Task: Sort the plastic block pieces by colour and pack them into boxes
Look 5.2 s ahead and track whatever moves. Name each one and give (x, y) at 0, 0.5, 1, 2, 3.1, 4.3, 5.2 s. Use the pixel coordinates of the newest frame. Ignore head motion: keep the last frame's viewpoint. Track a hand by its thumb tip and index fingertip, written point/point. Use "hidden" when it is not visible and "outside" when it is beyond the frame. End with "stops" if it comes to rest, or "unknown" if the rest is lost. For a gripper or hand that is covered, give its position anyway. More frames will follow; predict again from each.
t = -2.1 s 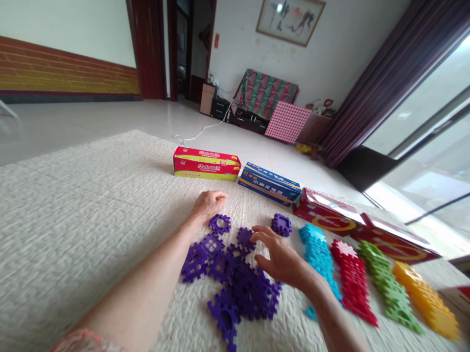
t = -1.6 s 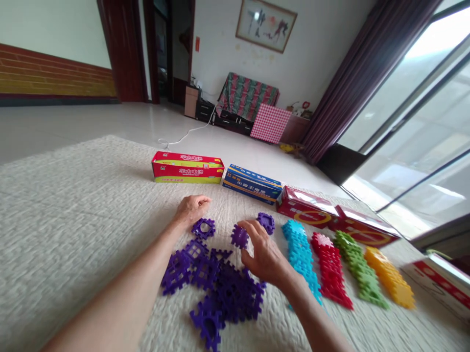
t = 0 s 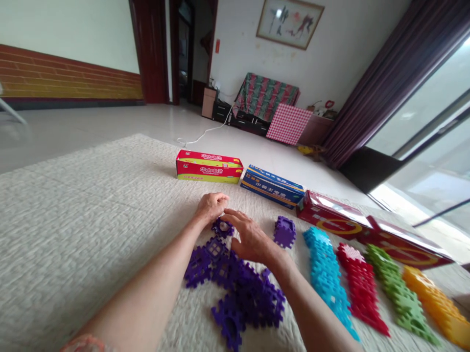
purple block piece with round hole: (223, 228) (223, 229) (283, 236) (285, 236) (285, 236) (285, 236) hidden
purple square frame block piece: hidden hidden (225, 227) (225, 227) (225, 227) (220, 222) (282, 255)
left hand: (223, 201)/(228, 199) (220, 197)/(224, 193) (221, 197)/(225, 195) (204, 241)/(209, 229) (212, 273)/(221, 258) (193, 225)/(200, 223) (194, 226)/(199, 224)
right hand: (240, 239)/(220, 220) (236, 237)/(214, 224) (285, 246)/(280, 226) (258, 333)/(274, 275) (255, 323)/(265, 283) (227, 229)/(223, 226) (284, 267)/(277, 248)

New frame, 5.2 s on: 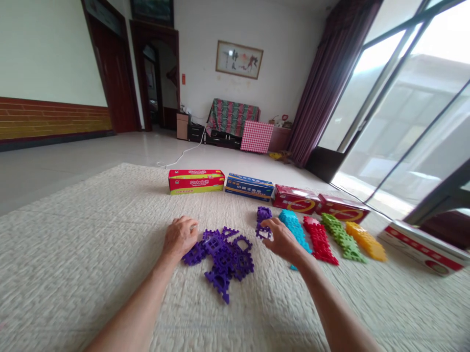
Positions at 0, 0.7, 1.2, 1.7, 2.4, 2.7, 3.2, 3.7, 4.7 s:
purple openwork block piece: (242, 244) (242, 244) (242, 245) (264, 230) (263, 228) (263, 228) (263, 228) (263, 228) hidden
solid purple square block piece: hidden hidden hidden hidden (231, 250) (231, 237) (237, 248) (242, 245) (263, 233)
right hand: (267, 240)/(260, 228) (248, 237)/(245, 232) (248, 237)/(242, 238) (270, 226)/(267, 219) (235, 246)/(233, 250) (242, 233)/(239, 235) (251, 250)/(245, 247) (252, 250)/(240, 241) (238, 245)/(227, 236)

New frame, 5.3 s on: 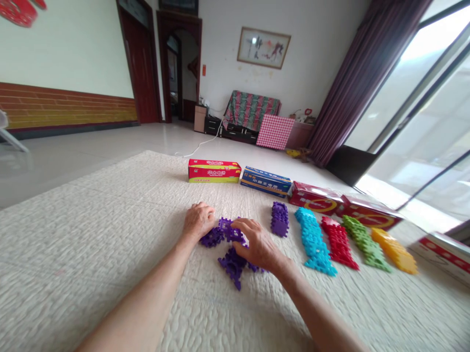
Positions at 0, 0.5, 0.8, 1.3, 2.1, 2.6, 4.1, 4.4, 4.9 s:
purple square block piece: (236, 236) (281, 227) (280, 231) (281, 231) (281, 231) hidden hidden hidden hidden
purple openwork block piece: (264, 260) (264, 260) (264, 260) (266, 262) (280, 261) (283, 234) (280, 228) hidden hidden
purple square frame block piece: hidden (253, 259) (253, 259) (253, 259) (253, 259) (253, 259) (271, 257) (279, 242) (277, 236)
right hand: (239, 242)/(232, 226) (281, 234)/(281, 221) (278, 239)/(273, 228) (272, 272)/(254, 250) (284, 270)/(282, 257) (284, 241)/(282, 229) (278, 251)/(271, 247) (285, 237)/(280, 231) (262, 245)/(255, 242)

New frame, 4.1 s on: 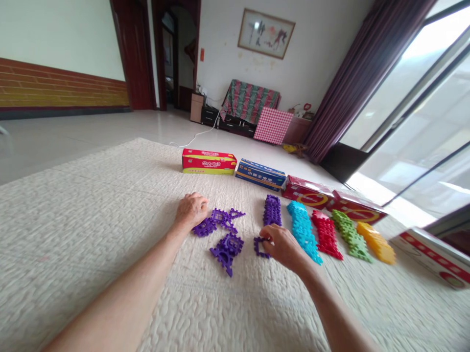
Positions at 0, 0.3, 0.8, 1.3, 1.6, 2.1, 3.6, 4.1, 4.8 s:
purple square frame block piece: (262, 246) (270, 233) (269, 226) (269, 226) (269, 226) (269, 226) hidden hidden hidden
purple window block piece: (232, 243) (232, 243) (232, 243) (234, 235) (249, 239) (252, 244) (275, 233) (275, 233) hidden
purple openwork square block piece: (220, 217) (220, 217) (220, 217) (220, 217) (220, 217) (220, 217) (223, 205) (251, 254) (276, 237)
right hand: (269, 241)/(263, 238) (276, 228)/(272, 223) (254, 236)/(247, 233) (243, 241)/(236, 239) (257, 238)/(253, 236) (264, 252)/(242, 236) (225, 216)/(216, 197) (257, 265)/(255, 250) (278, 246)/(277, 229)

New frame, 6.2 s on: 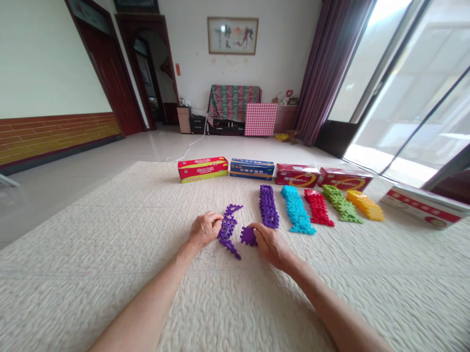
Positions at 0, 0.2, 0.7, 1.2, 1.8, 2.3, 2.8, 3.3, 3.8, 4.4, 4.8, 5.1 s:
solid purple square block piece: (249, 236) (250, 236) (268, 223) (272, 221) (272, 221) hidden hidden hidden hidden hidden hidden hidden
purple window block piece: (225, 230) (227, 229) (225, 228) (228, 231) (248, 225) (270, 226) (271, 227) (271, 227) (271, 227) hidden hidden hidden
purple window block piece: (224, 235) (225, 233) (225, 232) (232, 233) (232, 233) (232, 233) (234, 235) (241, 238) (255, 230) (265, 234) (271, 221) (271, 221)
left hand: (220, 220)/(224, 220) (220, 220)/(224, 221) (218, 218)/(223, 218) (219, 220)/(226, 218) (222, 220)/(226, 217) (221, 220)/(226, 218) (225, 223)/(231, 220) (227, 221)/(230, 217) (223, 216)/(226, 213) (214, 213)/(218, 209) (223, 221)/(234, 216) (223, 220)/(230, 217)
right hand: (255, 232)/(248, 229) (254, 243)/(247, 229) (274, 235)/(264, 219) (248, 244)/(241, 228) (255, 237)/(247, 221) (274, 236)/(265, 217) (240, 244)/(231, 238) (245, 238)/(241, 229) (260, 240)/(251, 223) (262, 235)/(252, 223) (238, 211)/(228, 209) (236, 212)/(231, 213)

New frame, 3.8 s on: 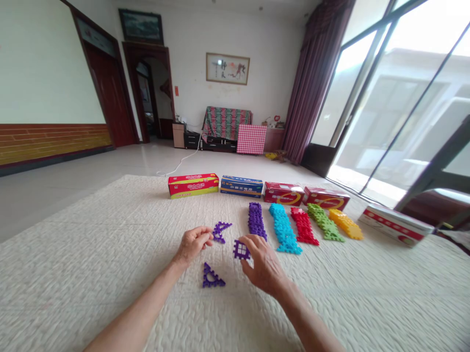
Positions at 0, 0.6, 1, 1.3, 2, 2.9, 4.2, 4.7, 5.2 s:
purple window block piece: (242, 250) (252, 254) (258, 241) (258, 241) hidden hidden hidden hidden hidden
purple triangle block piece: (222, 226) (222, 226) (219, 228) (219, 232) (269, 233) hidden hidden hidden hidden
purple triangle block piece: (218, 237) (218, 237) (216, 237) (215, 239) (260, 252) (263, 261) (263, 261) (263, 261) hidden
purple triangle block piece with hole: (211, 278) (211, 278) (211, 278) (211, 278) (211, 278) (211, 278) (209, 279) (233, 269) (264, 264)
left hand: (210, 235)/(213, 232) (201, 232)/(206, 228) (210, 241)/(222, 235) (210, 240)/(217, 236) (252, 252)/(262, 247) (256, 242)/(263, 238) (211, 274)/(221, 260) (229, 267)/(231, 271) (263, 259)/(266, 262)
right hand: (247, 261)/(238, 243) (249, 255)/(239, 243) (226, 230)/(216, 228) (224, 231)/(219, 232) (272, 236)/(267, 230) (276, 234)/(270, 232) (269, 239)/(263, 242) (272, 238)/(267, 242) (273, 237)/(267, 240)

